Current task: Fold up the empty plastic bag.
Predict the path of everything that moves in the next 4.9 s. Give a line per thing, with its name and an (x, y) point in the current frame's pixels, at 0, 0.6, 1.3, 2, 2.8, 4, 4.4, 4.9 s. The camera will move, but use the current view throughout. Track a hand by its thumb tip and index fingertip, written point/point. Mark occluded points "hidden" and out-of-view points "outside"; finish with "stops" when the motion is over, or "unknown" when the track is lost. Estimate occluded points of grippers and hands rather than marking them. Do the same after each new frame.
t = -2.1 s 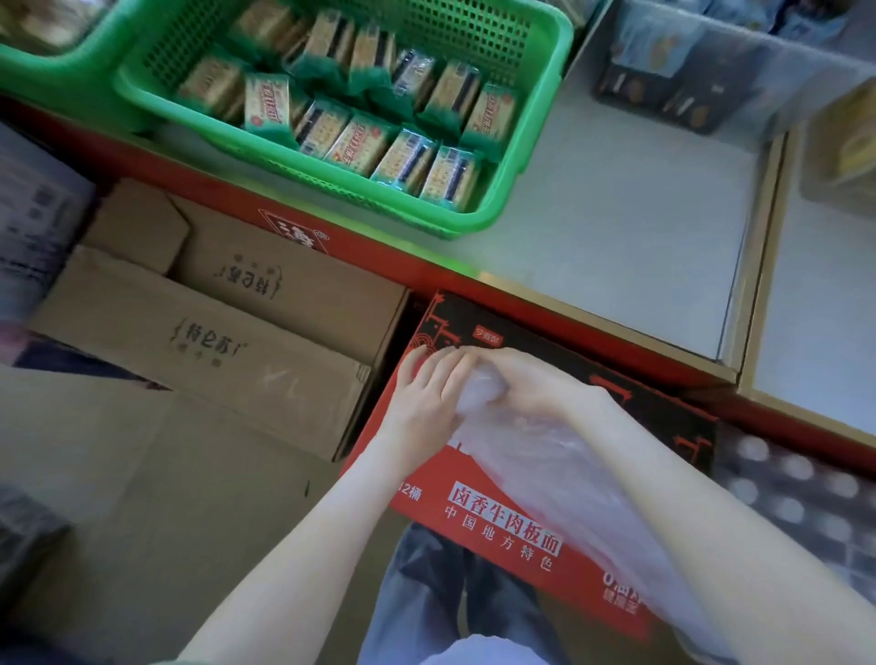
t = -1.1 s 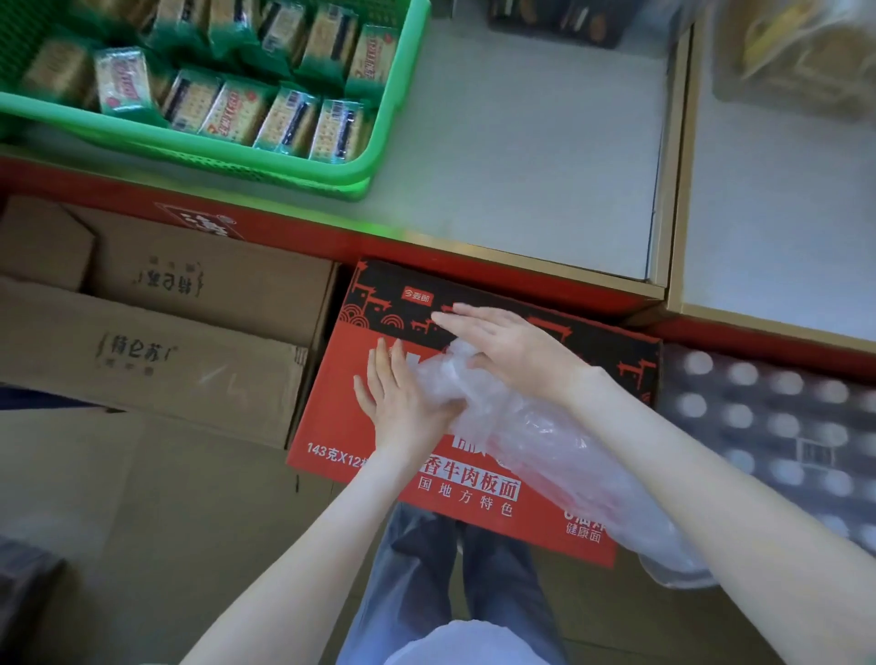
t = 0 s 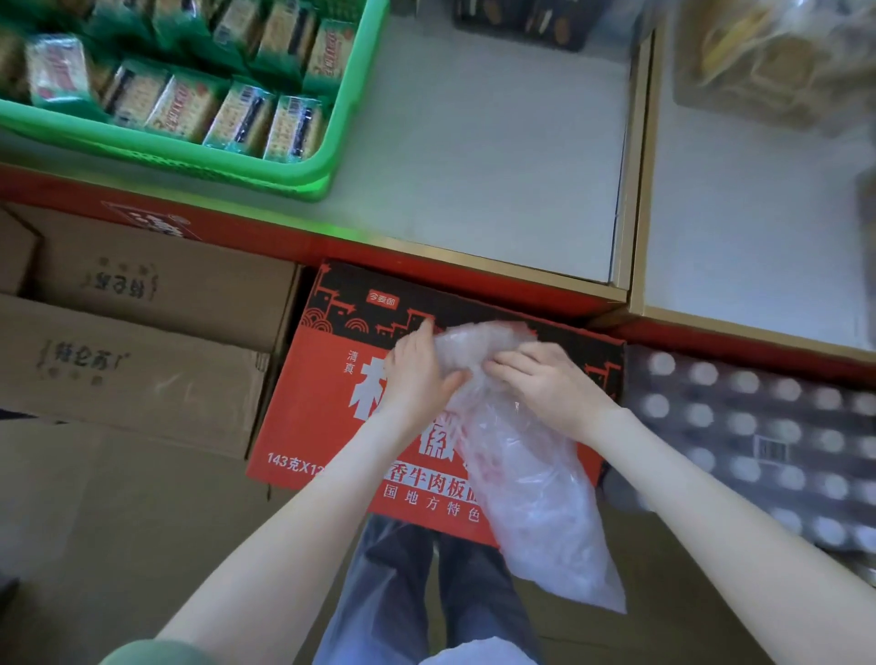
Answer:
translucent white plastic bag: (520, 466) (456, 423) (455, 379) (464, 387) (465, 372) (530, 341) (589, 320) (578, 327)
left hand: (462, 366)/(422, 313) (447, 386)/(456, 360) (438, 355)/(446, 315) (467, 361)/(418, 323) (466, 407)/(453, 338) (492, 349)/(483, 338) (634, 304)/(558, 309) (583, 279)/(552, 293)
right hand: (515, 388)/(489, 359) (482, 384)/(472, 330) (481, 359)/(488, 335) (487, 399)/(470, 354) (490, 421)/(475, 362) (535, 368)/(604, 324) (593, 351)/(615, 277) (574, 402)/(628, 253)

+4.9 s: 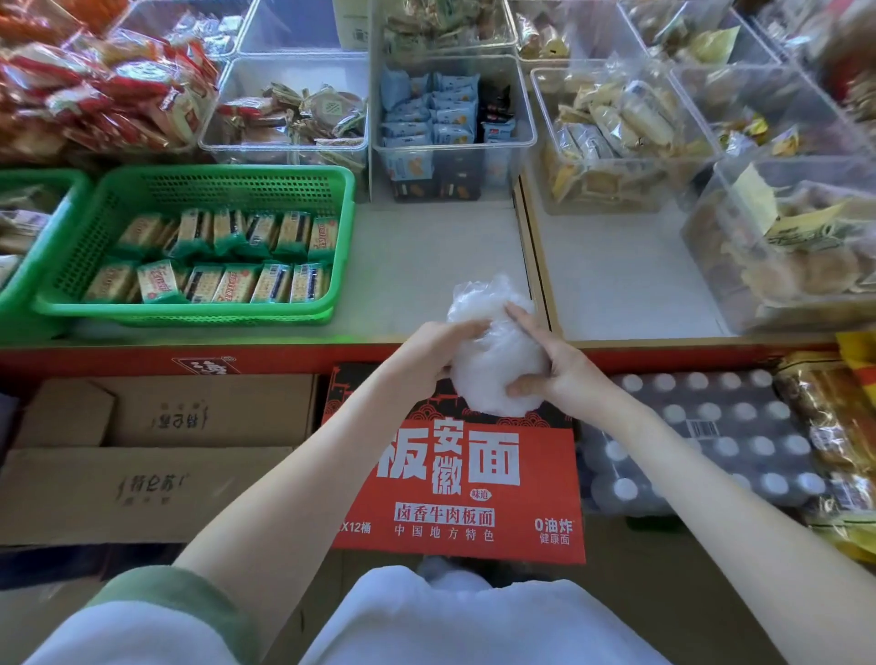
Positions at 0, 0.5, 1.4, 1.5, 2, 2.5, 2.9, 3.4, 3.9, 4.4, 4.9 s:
translucent white plastic bag: (494, 348) (517, 323) (483, 277) (486, 273) (485, 278) (491, 306) (496, 294) (485, 301) (481, 264) (456, 293) (459, 307)
left hand: (490, 322)/(480, 336) (521, 337)/(499, 316) (475, 269)/(470, 251) (477, 271)/(474, 247) (475, 277)/(471, 255) (481, 308)/(478, 275) (472, 335)/(473, 280) (460, 311)/(469, 299) (455, 265)/(464, 256) (430, 316)/(443, 294) (448, 312)/(446, 289)
right hand: (502, 389)/(501, 302) (511, 338)/(520, 302) (479, 276)/(484, 254) (477, 285)/(488, 251) (474, 289)/(486, 251) (483, 329)/(488, 271) (496, 278)/(495, 263) (479, 317)/(489, 284) (501, 271)/(486, 254) (476, 326)/(463, 286) (463, 311)/(456, 281)

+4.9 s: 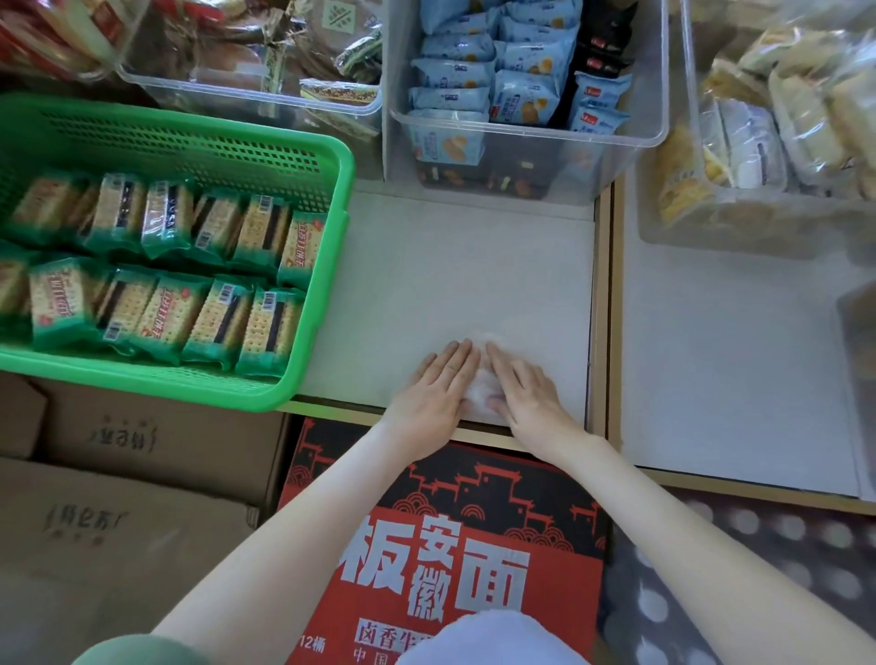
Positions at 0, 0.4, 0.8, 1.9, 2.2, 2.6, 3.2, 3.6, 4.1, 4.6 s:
translucent white plastic bag: (482, 384) (485, 399) (496, 394) (491, 386) (492, 407) (480, 386) (494, 363) (491, 326) (483, 363) (483, 337)
left hand: (466, 393)/(469, 349) (471, 407)/(475, 370) (478, 423)/(472, 381) (478, 367)/(470, 357) (488, 372)/(499, 328) (473, 371)/(484, 333) (445, 400)/(465, 352) (466, 332)/(484, 327) (448, 375)/(474, 322) (484, 345)/(483, 296)
right hand: (486, 392)/(486, 342) (488, 426)/(491, 361) (488, 422)/(512, 359) (486, 383)/(519, 341) (489, 363)/(499, 341) (482, 380)/(503, 322) (507, 398)/(510, 334) (529, 364)/(510, 313) (490, 396)/(501, 318) (485, 368)/(495, 307)

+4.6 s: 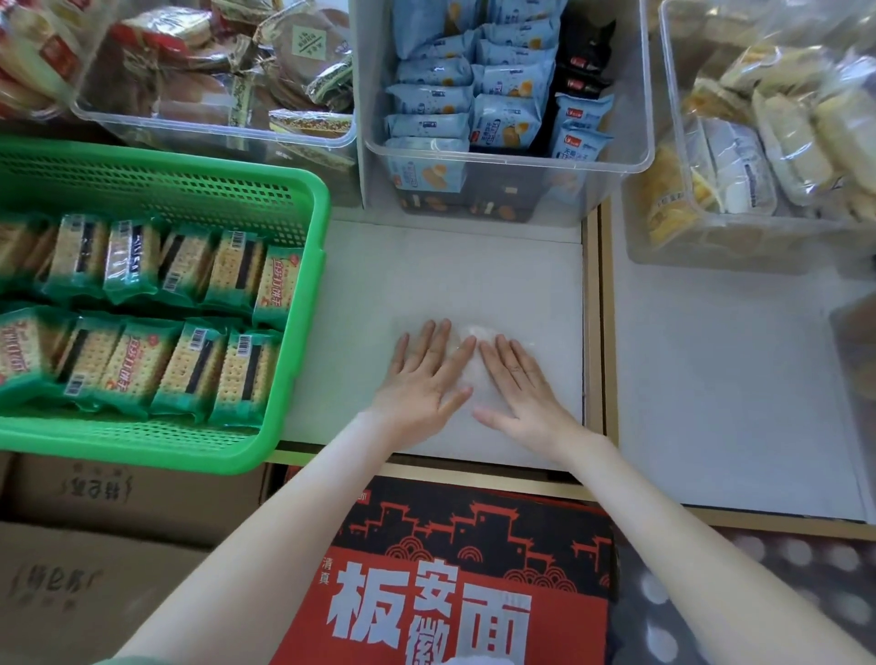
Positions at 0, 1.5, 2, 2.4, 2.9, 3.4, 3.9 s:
translucent white plastic bag: (474, 373) (497, 400) (501, 385) (508, 383) (500, 406) (479, 420) (498, 418)
left hand: (474, 382)/(471, 329) (500, 408)/(465, 359) (510, 436)/(484, 342) (458, 395)/(478, 366) (499, 409)/(485, 396) (481, 402)/(469, 347) (475, 442)/(473, 381)
right hand: (477, 404)/(484, 341) (494, 383)/(488, 367) (529, 360)/(516, 359) (521, 355)/(522, 325) (513, 382)/(498, 378) (476, 434)/(489, 367) (486, 432)/(492, 375)

